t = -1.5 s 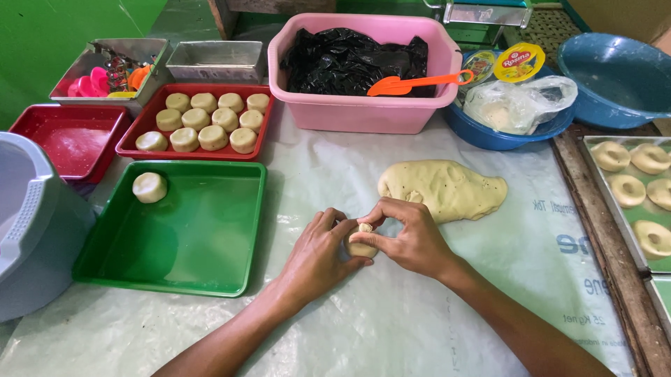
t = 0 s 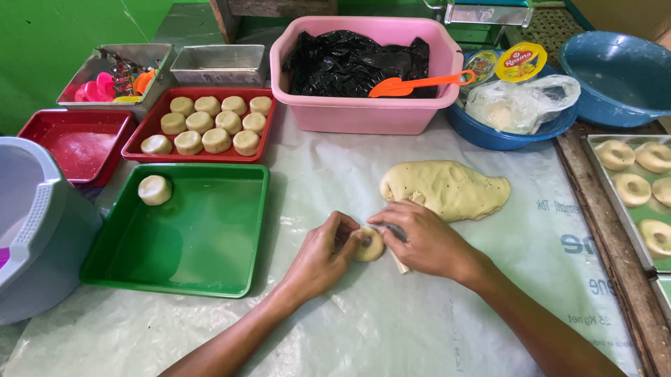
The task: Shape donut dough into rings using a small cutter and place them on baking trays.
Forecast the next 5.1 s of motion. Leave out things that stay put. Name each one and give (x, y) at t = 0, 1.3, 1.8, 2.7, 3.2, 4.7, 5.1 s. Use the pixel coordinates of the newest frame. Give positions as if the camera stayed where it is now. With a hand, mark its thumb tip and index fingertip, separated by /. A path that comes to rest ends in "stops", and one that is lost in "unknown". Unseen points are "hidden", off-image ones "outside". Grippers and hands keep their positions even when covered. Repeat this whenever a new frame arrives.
ring-shaped dough piece: (367, 244) (527, 177) outside outside outside hidden hidden
small white tube cutter: (398, 259) (391, 266) (391, 266) (391, 266) (391, 266) (365, 225) (349, 208)
left hand: (359, 236)/(353, 228) (482, 211)/(462, 154) outside outside outside (363, 270)/(364, 252) (359, 280)/(352, 266)
right hand: (380, 228)/(375, 223) (533, 171)/(518, 152) outside outside outside (352, 216)/(358, 210) (344, 202)/(350, 196)

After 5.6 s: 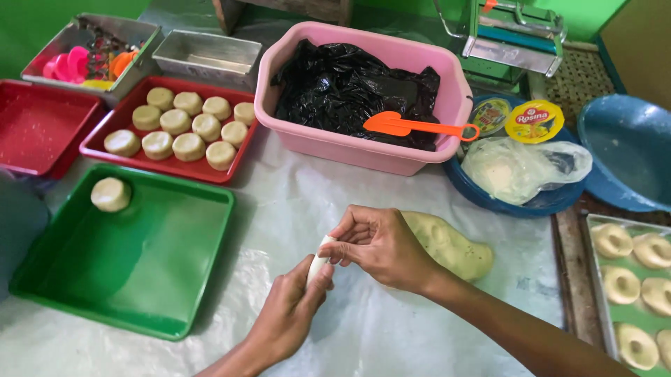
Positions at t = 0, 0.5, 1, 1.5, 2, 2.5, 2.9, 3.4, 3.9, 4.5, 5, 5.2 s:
small white tube cutter: (320, 263) (323, 285) (312, 314) (322, 313) (330, 312) (295, 291) (267, 275) (277, 260) (298, 302) (285, 318) stops
round dough piece: (110, 194) (110, 194) (110, 194) (100, 200) (102, 201) (108, 231) (246, 199) (318, 317) (310, 319) stops
left hand: (327, 270)/(327, 290) (332, 281)/(335, 289) (317, 327)/(323, 308) (315, 311)/(320, 293) (296, 299)/(294, 285) (299, 304)/(290, 292) (293, 291)/(293, 284) (297, 265)/(302, 241) (311, 305)/(317, 287) (305, 322)/(289, 308) (300, 315)/(281, 303) (299, 318)/(281, 304)
right hand: (327, 247)/(335, 245) (333, 264)/(340, 263) (224, 270)/(235, 250) (85, 233)/(87, 193) (90, 222)/(95, 189) (99, 252)/(110, 219) (222, 206)/(241, 155) (309, 315)/(315, 292) (322, 305)/(330, 283) (306, 325)/(306, 311) (305, 346)/(297, 311) (307, 356)/(299, 312)

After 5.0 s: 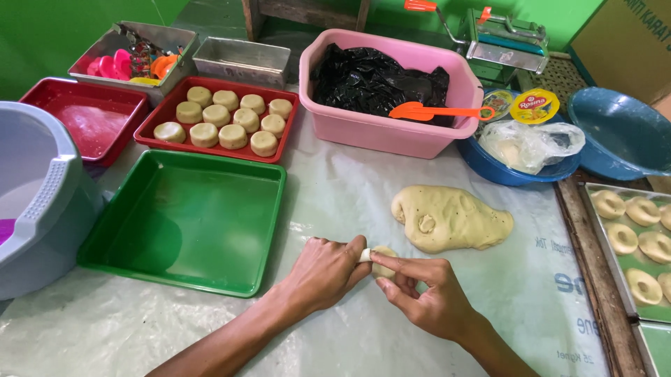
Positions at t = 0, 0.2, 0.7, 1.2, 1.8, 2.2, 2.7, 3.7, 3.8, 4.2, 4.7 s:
small white tube cutter: (364, 256) (364, 257) (366, 263) (374, 281) (373, 270) (373, 279) (366, 276) (396, 233) (396, 233) (403, 237) (411, 235)
left hand: (369, 265)/(351, 257) (369, 267)/(351, 258) (370, 272)/(353, 262) (372, 282)/(358, 271) (375, 279)/(356, 266) (372, 287)/(361, 275) (375, 269)/(353, 273) (370, 239)/(374, 223) (369, 240)/(372, 224) (371, 245)/(372, 230) (365, 238)/(366, 231)
right hand: (381, 286)/(372, 256) (382, 295)/(372, 259) (385, 304)/(369, 263) (380, 305)/(384, 302) (386, 282)/(375, 283) (385, 296)/(379, 280) (399, 320)/(363, 276) (424, 237)/(406, 245) (431, 233)/(409, 243) (436, 234)/(418, 243) (447, 232)/(429, 235)

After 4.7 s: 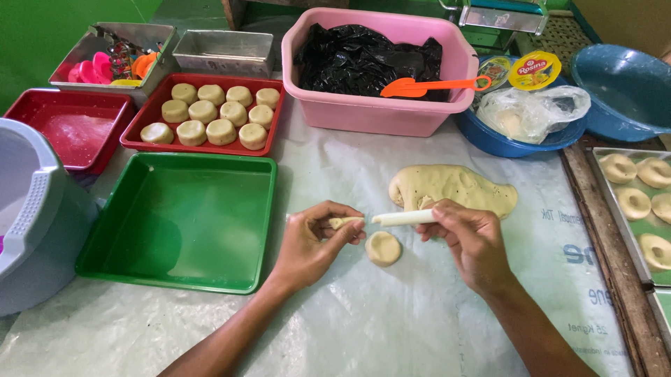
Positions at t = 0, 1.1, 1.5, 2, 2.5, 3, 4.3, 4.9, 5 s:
small white tube cutter: (406, 218) (387, 227) (388, 224) (359, 220) (367, 226) (358, 221) (334, 213) (339, 219) (340, 220)
small dough scrap: (344, 222) (338, 234) (336, 238) hidden hidden hidden (380, 243) (427, 204) (427, 203)
left hand: (358, 226)/(359, 218) (351, 217)/(352, 243) (337, 222)/(352, 234) (353, 216)/(375, 221) (358, 221)/(378, 224) (347, 214)/(370, 219) (315, 202)/(346, 211) (323, 201)/(349, 220) (323, 201)/(350, 219)
right hand: (443, 213)/(425, 216) (421, 228)/(405, 237) (418, 239)/(402, 239) (399, 245)/(370, 238) (388, 249)/(377, 243) (389, 247)/(377, 232) (388, 242)/(390, 226) (421, 204)/(432, 186) (423, 207)/(431, 193)

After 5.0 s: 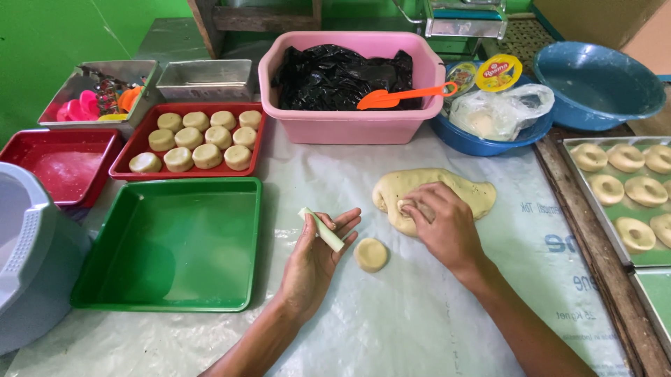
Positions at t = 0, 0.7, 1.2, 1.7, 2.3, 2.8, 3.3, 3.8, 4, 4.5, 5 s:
small white tube cutter: (322, 229) (320, 231) (324, 235) (326, 232) (348, 220) (348, 223) (350, 225) (350, 225) (370, 237) (390, 233) (380, 242)
left hand: (304, 213)/(332, 228) (306, 213)/(332, 231) (316, 217)/(338, 238) (318, 219)/(342, 231) (364, 228)/(370, 219) (362, 229)/(369, 223) (365, 233)/(370, 227) (363, 233)/(368, 220) (374, 245)/(378, 230) (377, 277)/(363, 216) (378, 281)/(370, 234)
right hand: (405, 210)/(411, 196) (395, 232)/(404, 198) (416, 210)/(423, 206) (412, 209)/(420, 205) (405, 210)/(403, 199) (411, 212)/(408, 198) (409, 216)/(412, 208) (405, 220)/(405, 205) (381, 247)/(378, 211) (397, 234)/(390, 212) (379, 250)/(372, 228)

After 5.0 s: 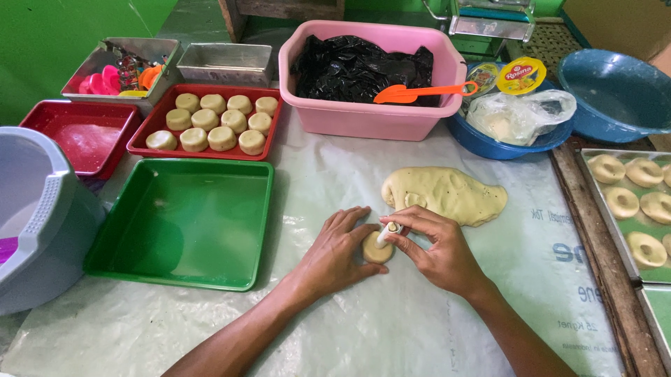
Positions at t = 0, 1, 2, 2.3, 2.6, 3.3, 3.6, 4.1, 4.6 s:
small white tube cutter: (388, 234) (379, 250) (378, 222) (374, 219) stops
round dough piece: (377, 247) (368, 251) (368, 229) stops
left hand: (382, 273)/(378, 226) (379, 265)/(371, 229) (368, 242)/(365, 208) (371, 251)/(366, 208) (369, 251)/(366, 214) (375, 249)/(368, 217) stops
right hand: (387, 242)/(381, 220) (383, 263)/(370, 239) (381, 233)/(376, 211) (376, 227)/(369, 205) (372, 227)/(365, 209) (371, 228)/(364, 212) (371, 228)/(363, 210) (375, 229)/(362, 208) (373, 231)/(366, 213)

